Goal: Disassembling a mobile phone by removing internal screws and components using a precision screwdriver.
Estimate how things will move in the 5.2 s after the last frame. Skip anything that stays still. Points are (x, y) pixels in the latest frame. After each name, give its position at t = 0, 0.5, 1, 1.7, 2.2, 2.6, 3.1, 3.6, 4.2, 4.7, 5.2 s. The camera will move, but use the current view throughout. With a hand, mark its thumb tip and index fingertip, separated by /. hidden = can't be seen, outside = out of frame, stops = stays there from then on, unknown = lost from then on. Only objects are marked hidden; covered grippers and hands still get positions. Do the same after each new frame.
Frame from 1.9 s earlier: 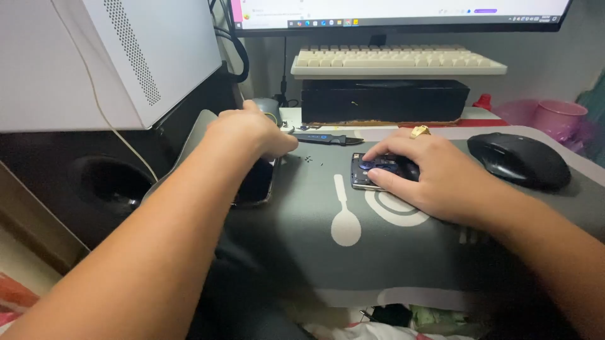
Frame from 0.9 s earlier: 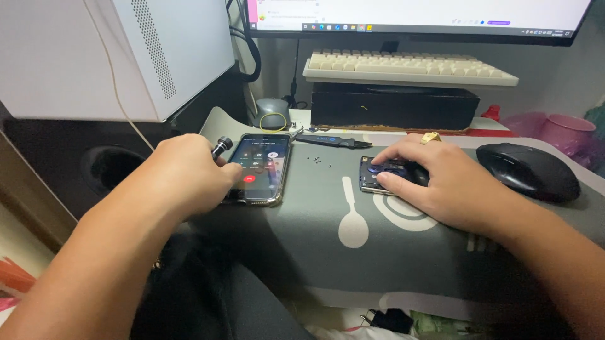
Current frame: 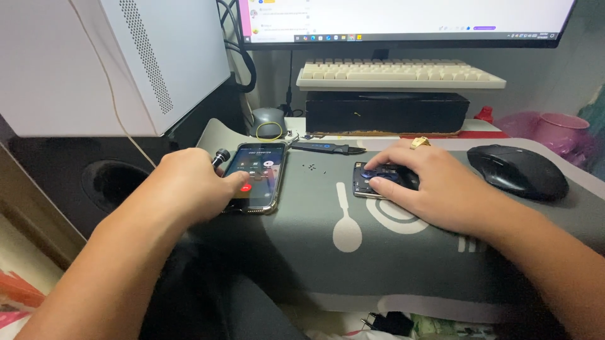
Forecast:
smartphone in a clear case: (255, 178) (256, 177) (262, 143) (424, 124) (416, 130) (408, 143) stops
black precision screwdriver: (218, 159) (228, 154) (307, 129) (402, 100) (386, 122) (316, 54) (289, 126) (309, 123) (342, 130) (344, 129) (349, 125)
left hand: (247, 174)/(210, 198) (283, 165)/(219, 173) (275, 154)/(220, 137) (394, 152)/(403, 101) (381, 154)/(397, 107) (325, 45)/(331, 72) (298, 114)/(297, 126) (315, 107)/(309, 112) (345, 114)/(336, 116) (352, 116)/(344, 115) (357, 115)/(348, 109)
right hand: (373, 183)/(366, 174) (373, 183)/(367, 173) (372, 183)/(365, 175) (442, 134)/(431, 158) (422, 153)/(414, 155) (390, 174)/(387, 170) (368, 199)/(365, 169) (379, 164)/(378, 154) (381, 167)/(379, 167) (382, 168)/(381, 167) (377, 170)/(378, 164)

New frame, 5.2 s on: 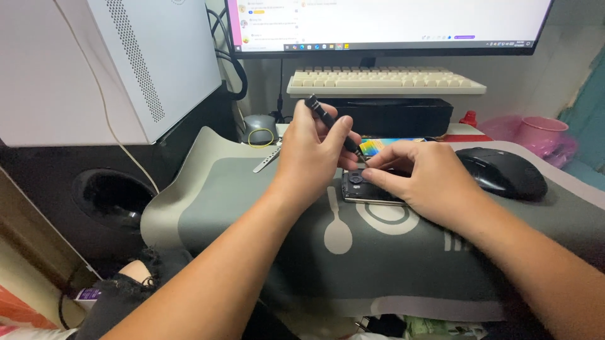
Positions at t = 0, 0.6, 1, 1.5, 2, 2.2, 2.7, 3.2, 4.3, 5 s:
black precision screwdriver: (338, 130) (342, 129) (351, 130) (363, 129) (356, 130) (355, 133) (352, 132) (357, 131) (356, 133) (281, 125)
black phone with back cover removed: (401, 187) (400, 186) (400, 186) (400, 186) (397, 187) (397, 187) (398, 187) (397, 187) (399, 188) (388, 187)
left hand: (346, 121)/(337, 116) (356, 122)/(339, 86) (365, 128)/(353, 90) (371, 125)/(382, 81) (367, 117)/(372, 82) (347, 105)/(371, 79) (361, 112)/(366, 90) (351, 111)/(377, 84) (362, 130)/(371, 88) (283, 119)/(267, 86)
right hand: (367, 174)/(368, 168) (367, 204)/(370, 177) (366, 203)/(369, 177) (366, 203)/(367, 179) (365, 206)/(362, 181) (365, 205)/(364, 182) (365, 205)/(363, 180) (365, 205)/(364, 182) (366, 205)/(364, 181) (352, 203)/(349, 183)

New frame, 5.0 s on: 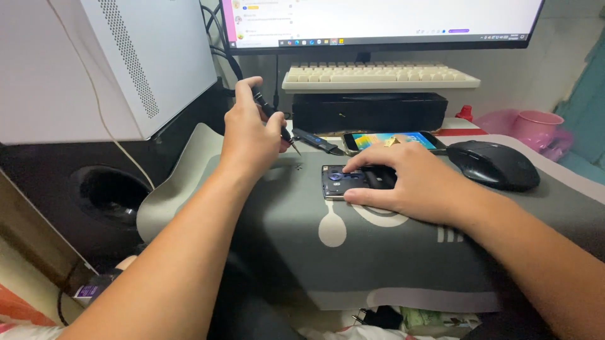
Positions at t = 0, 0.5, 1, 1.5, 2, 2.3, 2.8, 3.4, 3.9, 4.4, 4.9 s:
black precision screwdriver: (276, 121) (264, 120) (266, 124) (327, 125) (331, 129) (335, 130) (341, 129) (349, 128) (357, 129) (367, 130) (364, 130)
left hand: (278, 115)/(262, 82) (263, 116)/(254, 84) (265, 115)/(254, 90) (333, 113)/(310, 97) (338, 117)/(318, 97) (344, 122)/(316, 90) (348, 119)/(322, 77) (360, 120)/(341, 78) (369, 128)/(358, 80) (374, 110)/(383, 81) (361, 106)/(376, 80)
right hand: (348, 198)/(345, 178) (348, 197)/(346, 177) (348, 195)/(346, 171) (361, 172)/(361, 167) (362, 169)/(368, 178) (361, 171)/(361, 165) (359, 195)/(364, 164) (360, 198)/(362, 170) (360, 199)/(365, 179) stops

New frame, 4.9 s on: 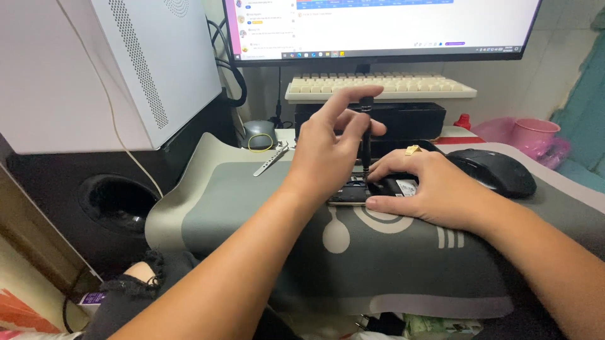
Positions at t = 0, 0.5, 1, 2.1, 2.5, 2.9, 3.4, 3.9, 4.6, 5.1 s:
black precision screwdriver: (366, 139) (367, 139) (365, 139) (277, 135) (290, 125) (333, 134) (336, 135) (339, 134) stops
left hand: (362, 116)/(377, 91) (370, 120)/(380, 93) (378, 127)/(373, 93) (274, 124)/(261, 98) (283, 114)/(267, 90) (329, 122)/(311, 97) (333, 124)/(315, 98) (334, 123)/(317, 97) (344, 122)/(329, 90) (340, 118)/(322, 83)
right hand: (364, 205)/(368, 184) (363, 206)/(369, 185) (364, 206)/(368, 184) (363, 203)/(367, 175) (363, 183)/(367, 167) (366, 173)/(366, 171) (370, 173)/(367, 171) (371, 174)/(370, 173) (371, 177)/(371, 173) (365, 179)/(367, 166)

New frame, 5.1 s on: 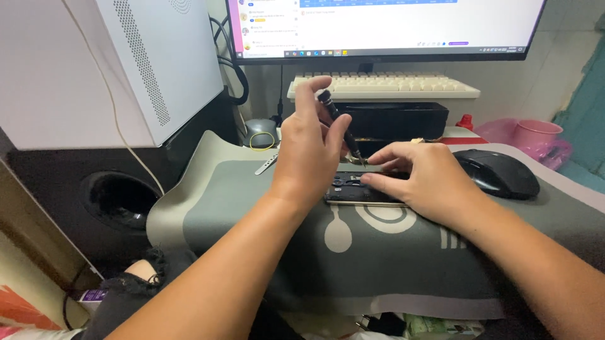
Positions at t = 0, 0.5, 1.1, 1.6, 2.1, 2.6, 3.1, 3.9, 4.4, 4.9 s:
black precision screwdriver: (343, 129) (349, 133) (359, 131) (358, 131) (359, 132) (360, 132) (364, 134) (283, 137) (311, 129) (341, 135)
left hand: (342, 117)/(324, 82) (351, 120)/(342, 88) (350, 114)/(367, 82) (360, 121)/(360, 86) (346, 120)/(360, 87) (363, 122)/(363, 86) (368, 129)/(370, 92) (281, 127)/(268, 101) (307, 121)/(287, 93) (342, 130)/(323, 97)
right hand: (366, 179)/(369, 166) (357, 192)/(367, 175) (355, 191)/(366, 176) (355, 192)/(365, 177) (356, 194)/(367, 177) (355, 193)/(366, 177) (355, 196)/(366, 181) (362, 200)/(366, 177) (366, 185)/(368, 168) (376, 180)/(372, 180)

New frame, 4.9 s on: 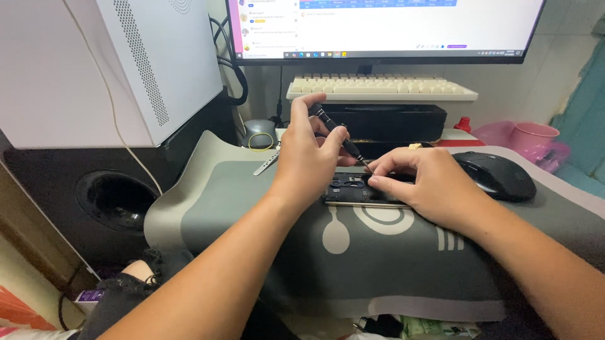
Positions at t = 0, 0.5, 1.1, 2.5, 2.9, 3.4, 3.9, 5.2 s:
black precision screwdriver: (340, 137) (277, 133) (283, 138) (319, 128) (347, 139) (362, 148) (366, 150) (371, 151)
left hand: (341, 132)/(323, 99) (276, 122)/(262, 91) (282, 128)/(269, 100) (318, 117)/(301, 79) (352, 133)/(339, 92) (366, 139)/(362, 94) (363, 119)/(376, 93) (381, 130)/(386, 98)
right hand: (375, 182)/(370, 182) (344, 166)/(338, 166) (330, 170)/(327, 165) (341, 177)/(349, 158) (364, 202)/(368, 186) (367, 199)/(368, 190) (372, 191)/(369, 188) (368, 193)/(370, 189)

